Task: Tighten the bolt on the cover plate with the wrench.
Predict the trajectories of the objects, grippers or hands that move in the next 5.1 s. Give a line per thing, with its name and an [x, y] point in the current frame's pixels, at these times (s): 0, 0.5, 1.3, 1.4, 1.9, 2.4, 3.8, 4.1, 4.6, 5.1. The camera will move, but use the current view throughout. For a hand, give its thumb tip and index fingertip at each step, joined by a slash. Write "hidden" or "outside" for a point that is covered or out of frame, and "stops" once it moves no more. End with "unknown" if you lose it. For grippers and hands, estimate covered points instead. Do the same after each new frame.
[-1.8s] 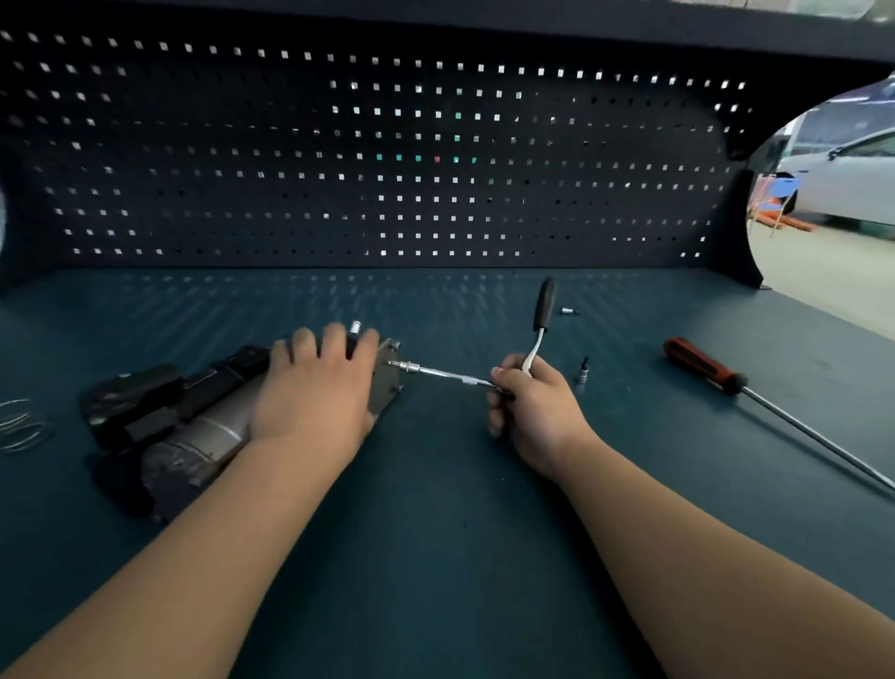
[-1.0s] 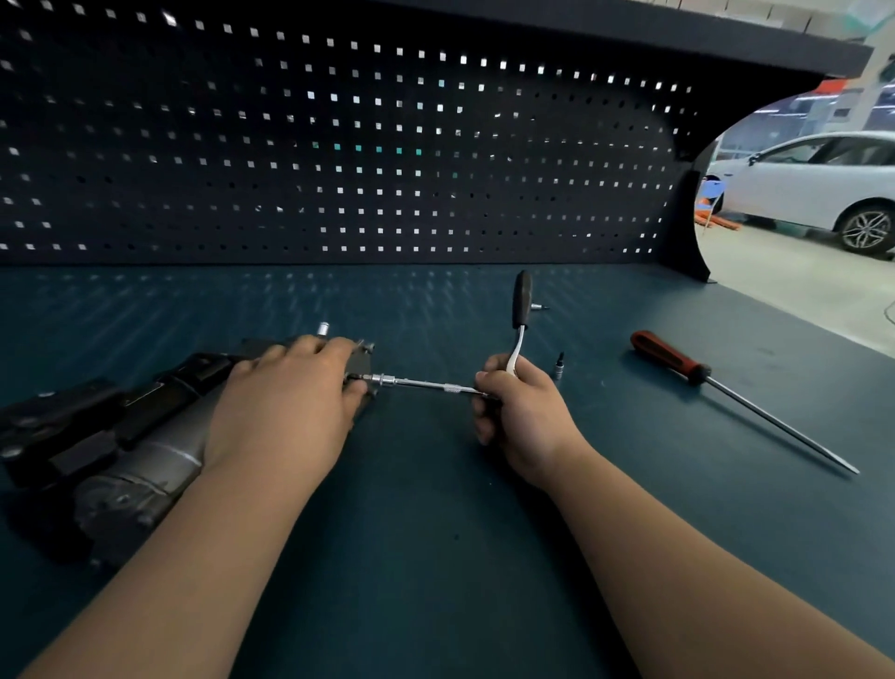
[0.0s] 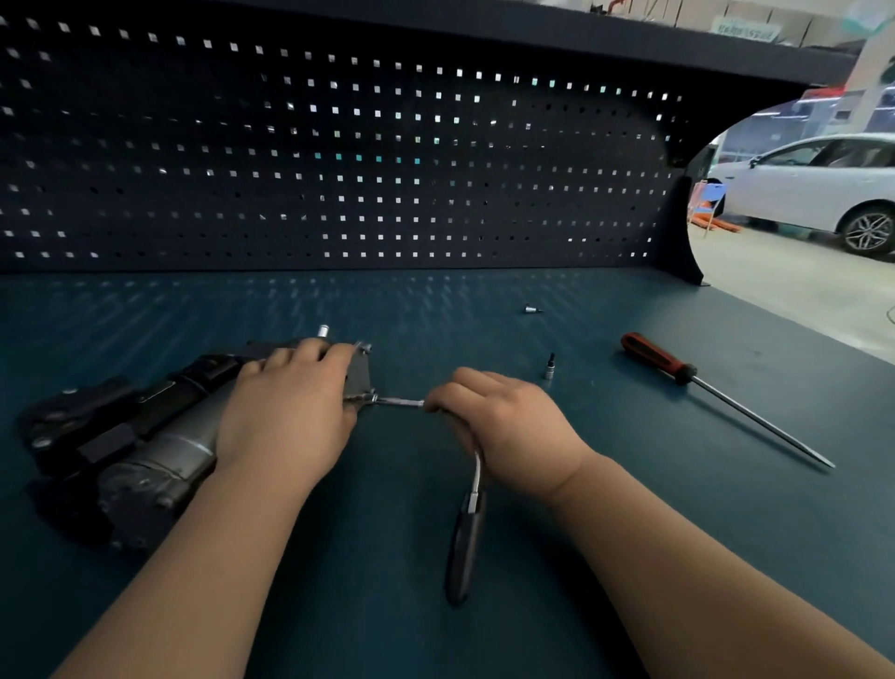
ratchet wrench with black grip and extension: [477, 462] [491, 437] [497, 361] [497, 361] [482, 409] [484, 377] [482, 403] [479, 366] stops
left hand: [356, 390]/[349, 326] [354, 367]/[346, 332] [457, 429]/[446, 403] [461, 409]/[447, 394] [451, 399]/[439, 399] [445, 398]/[428, 387] [449, 374]/[435, 379] [453, 388]/[436, 376] [448, 378]/[435, 384] [454, 388]/[440, 377]
right hand: [456, 416]/[431, 408] [461, 400]/[445, 391] [466, 342]/[457, 393] [466, 343]/[459, 395] [449, 429]/[459, 402] [464, 370]/[472, 415] [465, 409]/[454, 371] [471, 354]/[465, 400] [465, 372]/[469, 404] [467, 356]/[459, 417]

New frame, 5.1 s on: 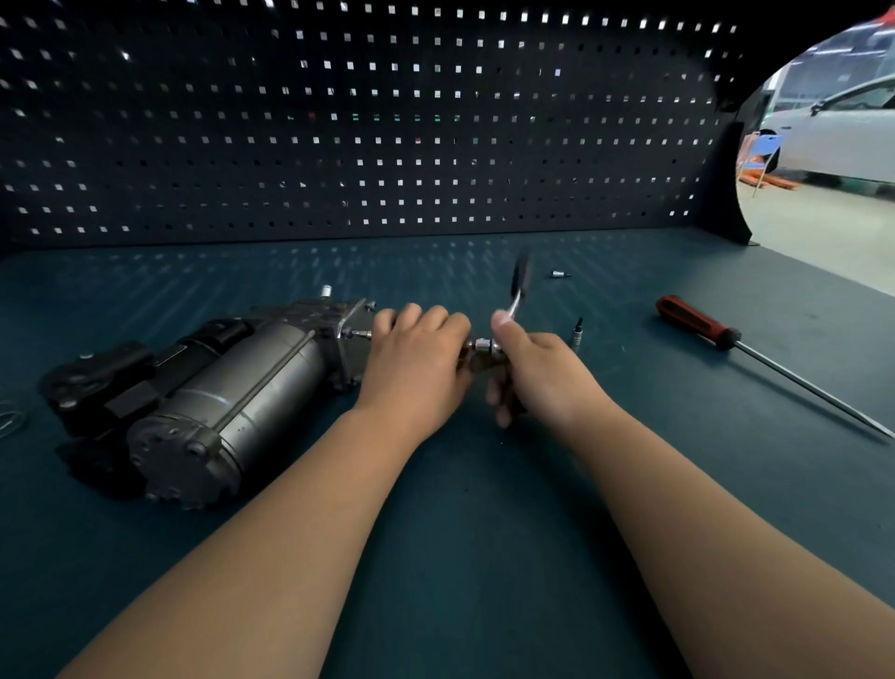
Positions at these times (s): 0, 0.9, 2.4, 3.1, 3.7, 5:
ratchet wrench with black grip and extension: [499, 333] [500, 337] [500, 337] [498, 316] [501, 309] [492, 336]
gray and black air compressor assembly: [213, 392] [213, 392] [199, 377] [242, 402] [232, 400] [224, 398]
left hand: [475, 353]/[460, 342] [469, 352]/[453, 345] [343, 372]/[301, 321] [374, 349]/[363, 283] [395, 329]/[378, 330] [436, 333]/[399, 349]
right hand: [486, 319]/[479, 383] [478, 354]/[472, 348] [463, 353]/[466, 361] [463, 330]/[465, 319] [478, 302]/[477, 318] [460, 321]/[460, 317]

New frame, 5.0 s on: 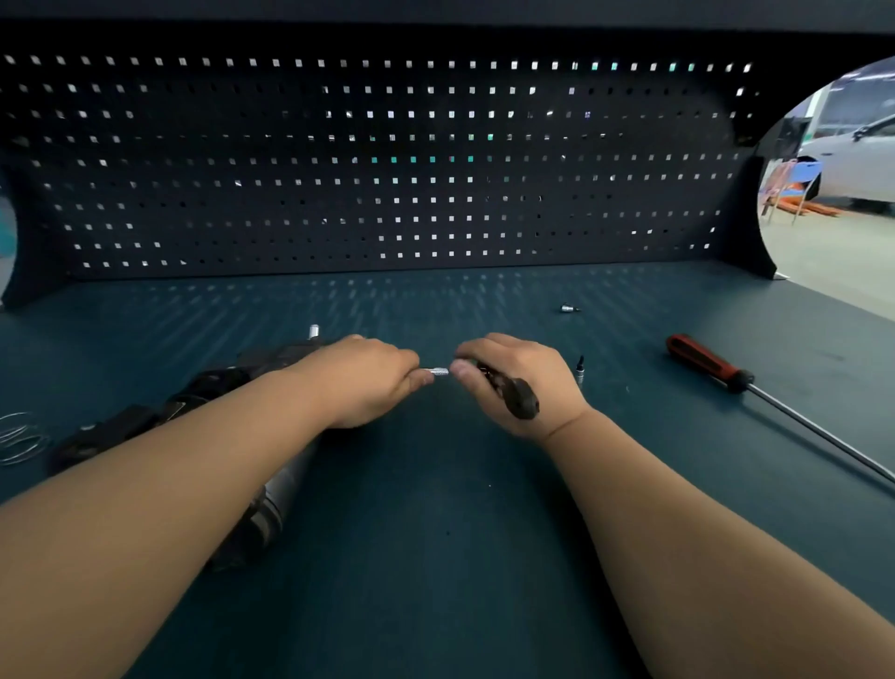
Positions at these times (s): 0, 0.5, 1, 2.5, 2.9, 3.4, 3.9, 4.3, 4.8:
ratchet wrench with black grip and extension: [487, 374] [484, 376] [517, 359] [515, 365] [506, 380] [515, 365] [507, 375] [511, 377] [508, 392]
gray and black air compressor assembly: [224, 427] [224, 427] [229, 434] [207, 443] stops
left hand: [432, 370]/[396, 384] [420, 387]/[388, 361] [426, 416]/[427, 361] [427, 388]/[406, 392] [423, 377]/[406, 386] [428, 381]/[401, 396] [427, 382]/[404, 394] [427, 389]/[403, 395] [426, 380]/[400, 389]
right hand: [451, 360]/[455, 354] [446, 369]/[451, 389] [465, 350]/[476, 399] [476, 345]/[466, 394] [463, 379]/[476, 392] [472, 346]/[467, 388] [461, 369]/[476, 392] [477, 348]/[465, 396] [465, 397]/[470, 382]

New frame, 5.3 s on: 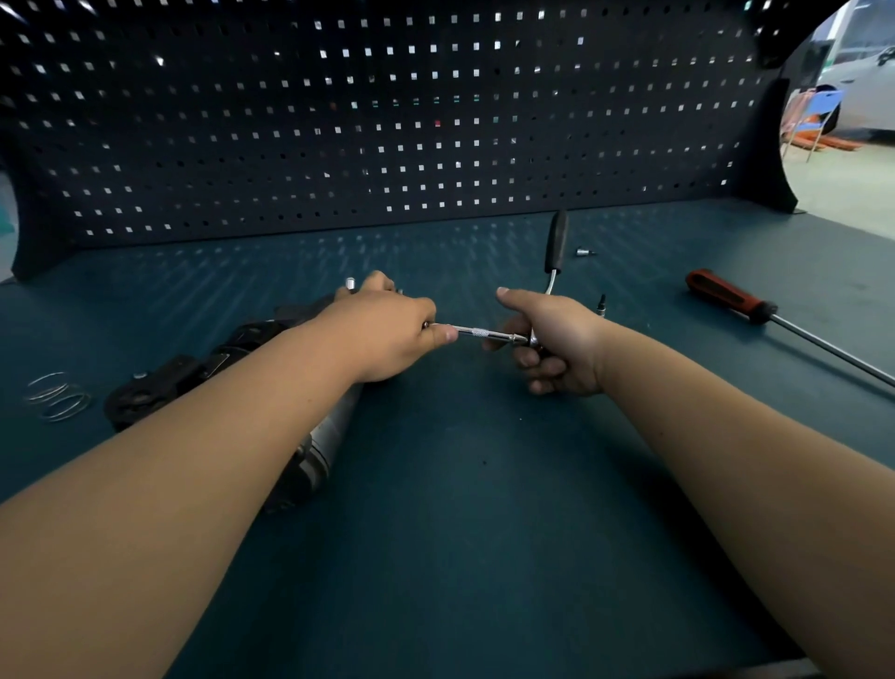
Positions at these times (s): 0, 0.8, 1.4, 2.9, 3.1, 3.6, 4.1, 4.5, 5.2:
ratchet wrench with black grip and extension: [540, 315] [537, 315] [532, 329] [534, 316] [532, 312] [526, 323] [518, 339] [519, 325] [517, 312]
left hand: [451, 331]/[422, 338] [450, 329]/[424, 339] [451, 323]/[424, 339] [465, 322]/[437, 331] [464, 320]/[435, 331] [462, 314]/[435, 328] [416, 340]/[384, 257] [400, 347]/[385, 280] [395, 348]/[389, 273]
right hand: [496, 288]/[481, 351] [491, 287]/[478, 352] [479, 337]/[485, 323] [490, 292]/[482, 339] [482, 300]/[487, 339] [483, 316]/[483, 324] [483, 341]/[482, 345] [484, 322]/[484, 331] [477, 313]/[486, 327]

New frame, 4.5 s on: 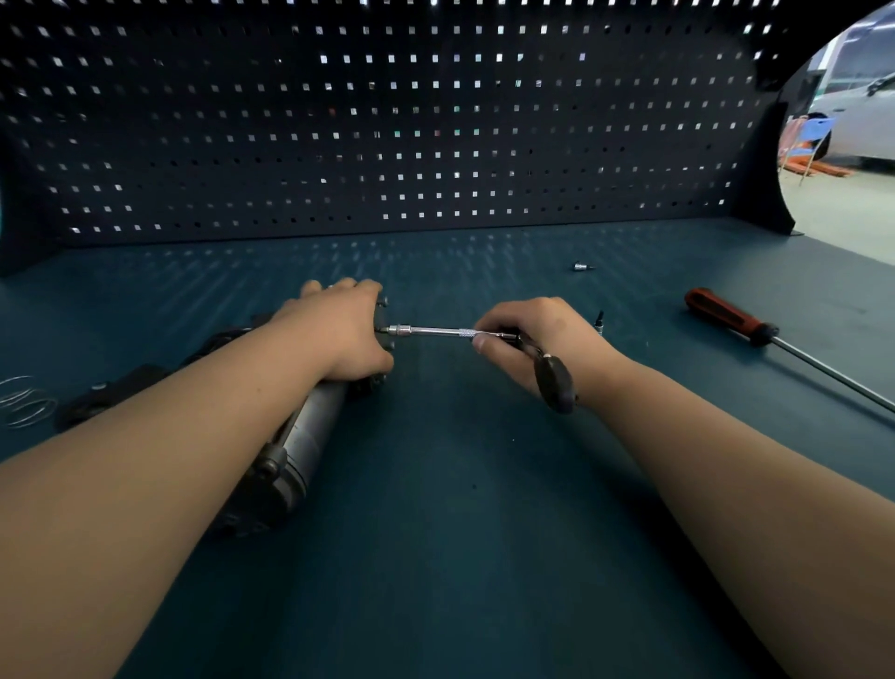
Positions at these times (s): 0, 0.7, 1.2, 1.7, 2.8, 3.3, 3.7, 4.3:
ratchet wrench with black grip and extension: [515, 340] [513, 327] [526, 350] [523, 352] [522, 345] [525, 354] [522, 358] [519, 359]
left hand: [389, 359]/[377, 289] [385, 360]/[381, 282] [385, 339]/[379, 278] [384, 339]/[378, 279] [435, 369]/[426, 371] [436, 369]/[425, 371] [438, 388]/[428, 382] [441, 378]/[428, 379]
right hand: [478, 336]/[477, 346] [471, 326]/[480, 342] [485, 360]/[488, 374] [482, 364]/[486, 377] [508, 358]/[515, 374] [511, 373]/[506, 358] [511, 348]/[522, 386] [510, 372]/[510, 360]

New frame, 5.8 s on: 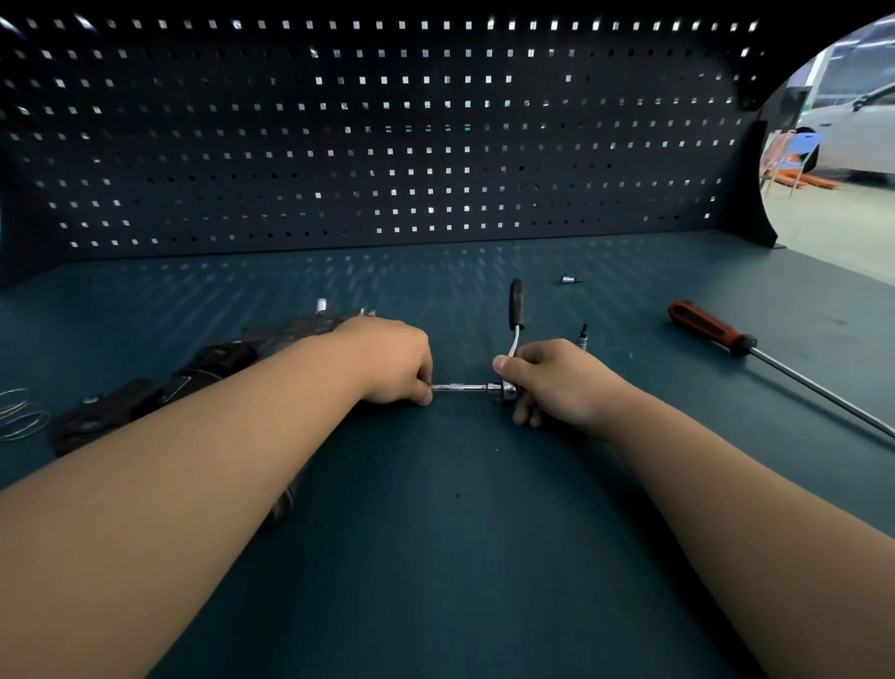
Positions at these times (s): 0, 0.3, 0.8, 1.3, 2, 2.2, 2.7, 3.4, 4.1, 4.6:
ratchet wrench with black grip and extension: [508, 367] [509, 363] [501, 373] [506, 360] [508, 366] [506, 362] [504, 357] [504, 388] [508, 371] [500, 378]
right hand: [493, 358]/[507, 389] [491, 391]/[496, 373] [491, 352]/[507, 390] [490, 378]/[494, 372] [490, 365]/[503, 396] [490, 371]/[499, 381] [488, 370]/[500, 366] [491, 409]/[508, 384] [490, 362]/[505, 402] [487, 396]/[496, 366]

